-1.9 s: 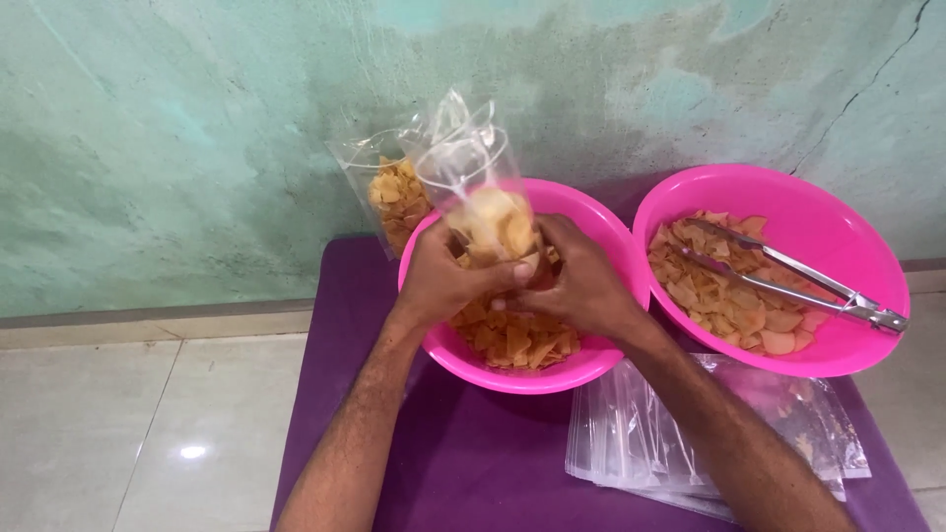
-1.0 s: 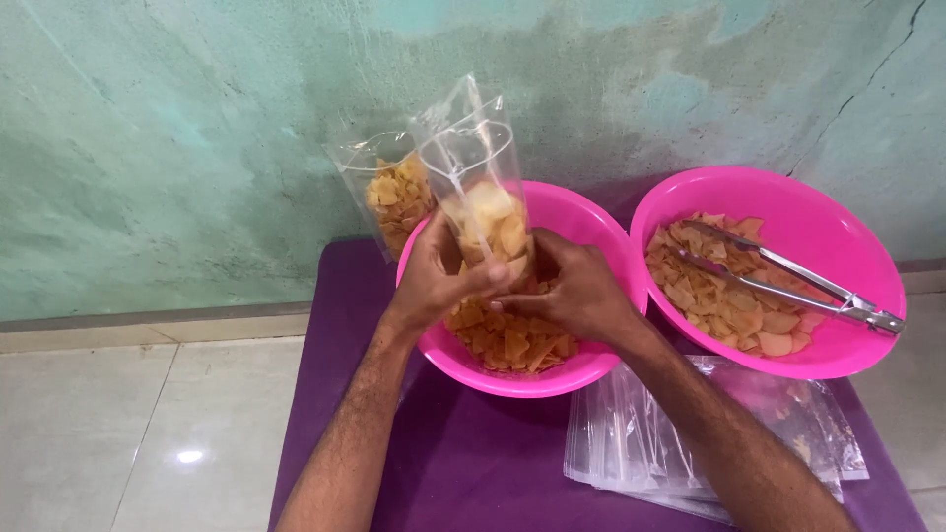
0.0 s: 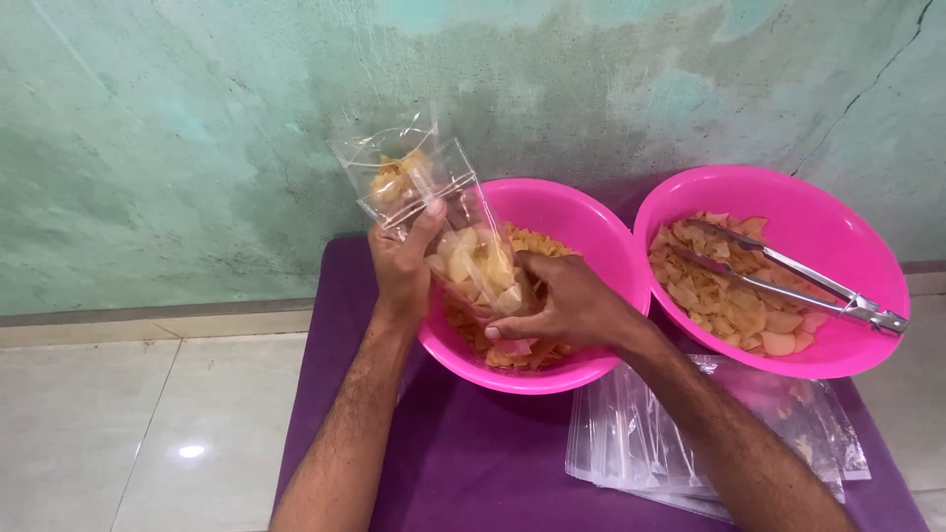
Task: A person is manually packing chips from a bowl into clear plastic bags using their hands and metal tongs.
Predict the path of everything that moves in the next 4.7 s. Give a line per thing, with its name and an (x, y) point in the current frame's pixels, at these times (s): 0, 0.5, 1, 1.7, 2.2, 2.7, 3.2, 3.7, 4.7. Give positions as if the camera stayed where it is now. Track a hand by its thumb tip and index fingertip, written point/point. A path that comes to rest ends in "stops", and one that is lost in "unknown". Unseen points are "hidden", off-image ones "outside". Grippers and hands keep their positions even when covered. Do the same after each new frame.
clear plastic bag of pale chips: (461, 244) (466, 252) (498, 203) (524, 175) (507, 183) (485, 200) (471, 238) (454, 241) (503, 224)
left hand: (442, 198)/(446, 184) (456, 197)/(464, 198) (524, 275)/(506, 215) (536, 284)/(509, 206) (530, 269)/(508, 200) (508, 257)/(492, 213) (492, 224)/(482, 188) (445, 196)/(450, 196) (537, 310)/(521, 225)
right hand: (492, 342)/(507, 290) (488, 348)/(507, 303) (489, 305)/(517, 257) (498, 301)/(520, 249) (480, 316)/(499, 253) (483, 324)/(502, 271) (491, 340)/(501, 297) (498, 347)/(507, 305) (517, 300)/(519, 238)

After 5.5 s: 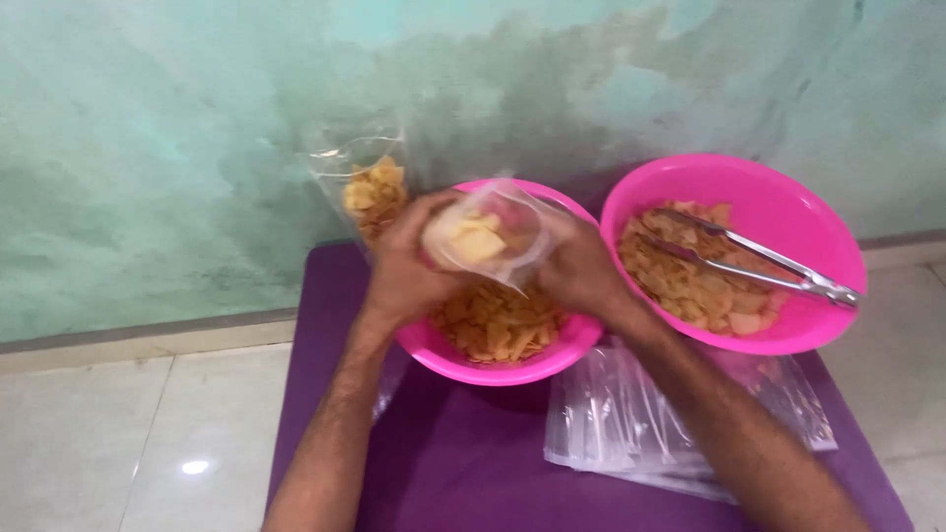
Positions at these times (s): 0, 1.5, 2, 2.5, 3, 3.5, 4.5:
clear plastic bag of pale chips: (485, 236) (463, 216) (482, 224) (502, 249) (503, 260) (513, 256) (502, 235)
metal tongs: (754, 260) (821, 227) (788, 252) (755, 255) (669, 284) (636, 275) (767, 231)
left hand: (494, 273)/(464, 197) (487, 272)/(457, 208) (491, 273)/(464, 220) (488, 273)/(465, 209) (486, 280)/(480, 220) (480, 282)/(480, 224) (477, 275)/(463, 207)
right hand: (499, 265)/(496, 209) (761, 244)/(788, 201) (760, 258)/(762, 235) (765, 277)/(729, 244) (654, 313)/(640, 255) (630, 289)/(602, 225) (749, 231)/(755, 218)

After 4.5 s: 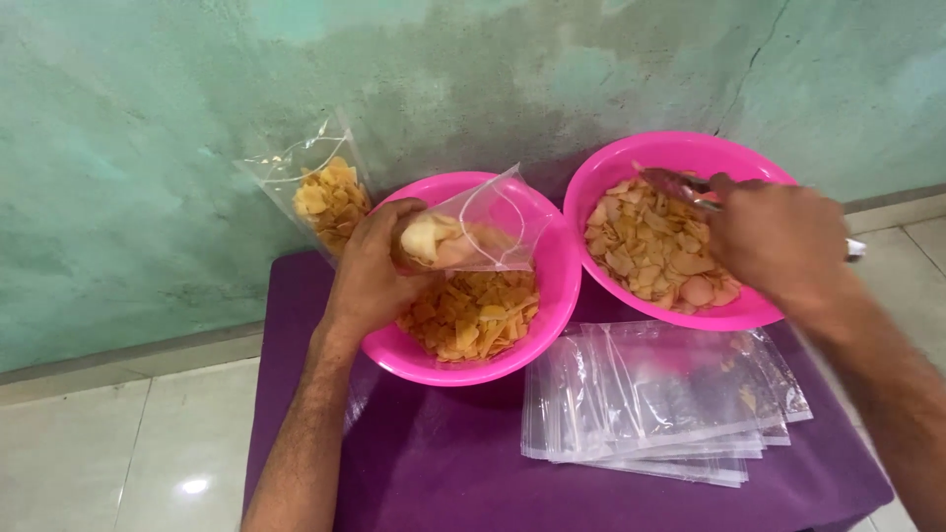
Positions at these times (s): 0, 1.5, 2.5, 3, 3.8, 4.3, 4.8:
clear plastic bag of pale chips: (466, 232) (460, 230) (409, 198) (416, 201) (452, 207) (451, 208) (458, 213)
metal tongs: (732, 208) (638, 242) (800, 202) (789, 194) (767, 206) (764, 240) (760, 225)
right hand: (717, 210)/(722, 197) (618, 216)/(631, 282) (792, 210)/(807, 212) (757, 209)/(772, 192) (762, 220)/(757, 200) (741, 270)/(744, 223) (757, 225)/(744, 202)

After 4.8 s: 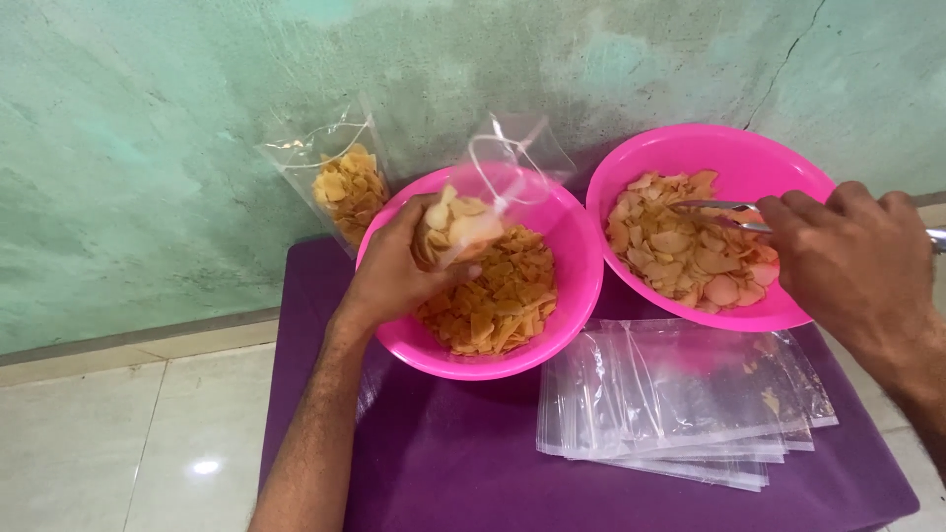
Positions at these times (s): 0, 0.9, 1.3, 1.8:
clear plastic bag of pale chips: (480, 202) (490, 234) (487, 222) (475, 191)
metal tongs: (791, 223) (653, 216) (627, 209) (780, 227)
left hand: (480, 272)/(456, 198) (462, 273)/(457, 201) (461, 265)/(447, 196) (461, 253)/(433, 193)
right hand: (788, 222)/(775, 199) (625, 216)/(624, 188) (602, 234)/(603, 181) (780, 242)/(779, 215)

